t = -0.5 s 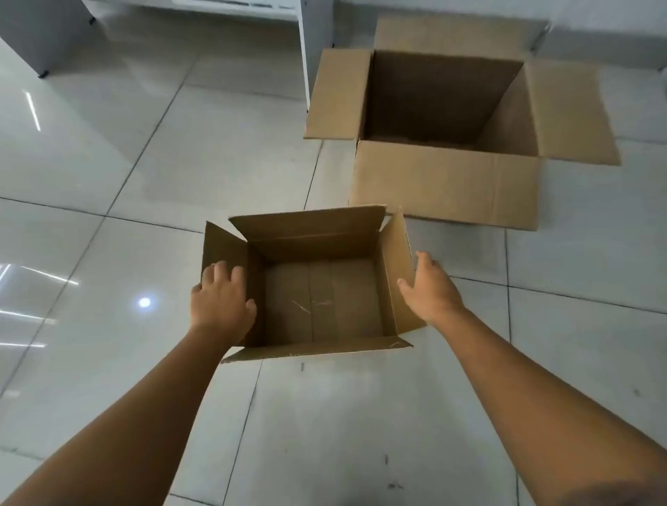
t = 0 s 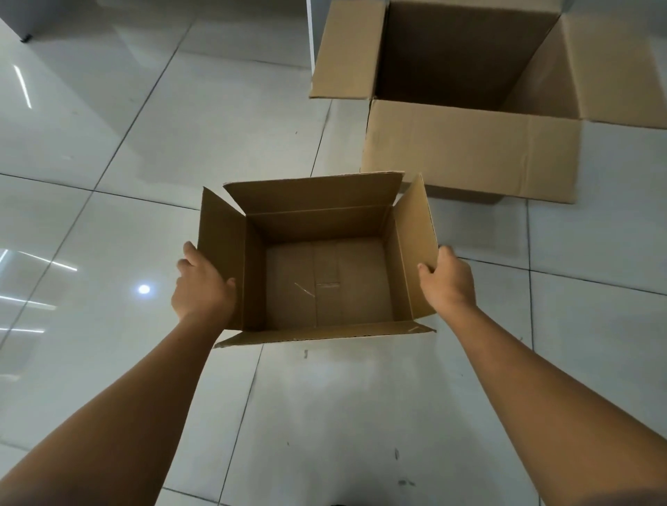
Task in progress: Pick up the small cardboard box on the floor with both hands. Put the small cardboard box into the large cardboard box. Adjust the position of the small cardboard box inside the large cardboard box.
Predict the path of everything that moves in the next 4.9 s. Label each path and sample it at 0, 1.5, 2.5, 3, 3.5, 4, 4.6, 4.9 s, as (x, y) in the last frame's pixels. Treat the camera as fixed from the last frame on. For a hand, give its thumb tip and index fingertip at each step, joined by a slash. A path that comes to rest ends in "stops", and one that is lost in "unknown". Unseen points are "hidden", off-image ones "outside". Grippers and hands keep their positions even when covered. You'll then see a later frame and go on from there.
small cardboard box: (321, 263) outside outside outside (495, 34) (478, 65) (475, 62) (474, 50)
left hand: (230, 283)/(191, 247) outside outside outside (402, 21)/(389, 29) (391, 61)/(380, 48) (426, 102)/(391, 71) (432, 93)/(383, 65)
right hand: (424, 262)/(434, 257) outside outside outside (596, 47)/(604, 49) (570, 79)/(586, 69) (521, 107)/(550, 86) (511, 101)/(545, 85)

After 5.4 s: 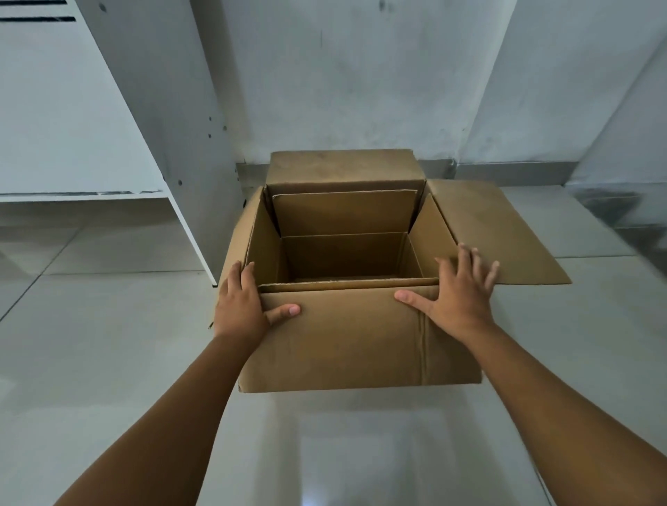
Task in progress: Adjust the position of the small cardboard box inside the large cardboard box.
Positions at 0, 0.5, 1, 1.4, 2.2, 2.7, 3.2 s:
small cardboard box: (346, 239) (333, 193) (310, 166) (304, 157) (289, 161) (273, 162) (276, 158)
large cardboard box: (350, 263) (341, 185) (314, 158) (305, 156) (293, 169) (277, 174) (284, 175)
left hand: (301, 306)/(251, 260) (290, 243)/(241, 210) (268, 212)/(225, 181) (276, 200)/(250, 176) (266, 206)/(236, 200) (249, 202)/(220, 192) (253, 194)/(232, 176)
right hand: (399, 291)/(437, 260) (370, 231)/(409, 203) (335, 198)/(373, 173) (320, 189)/(357, 167) (312, 193)/(344, 174) (297, 192)/(329, 173) (320, 177)/(334, 163)

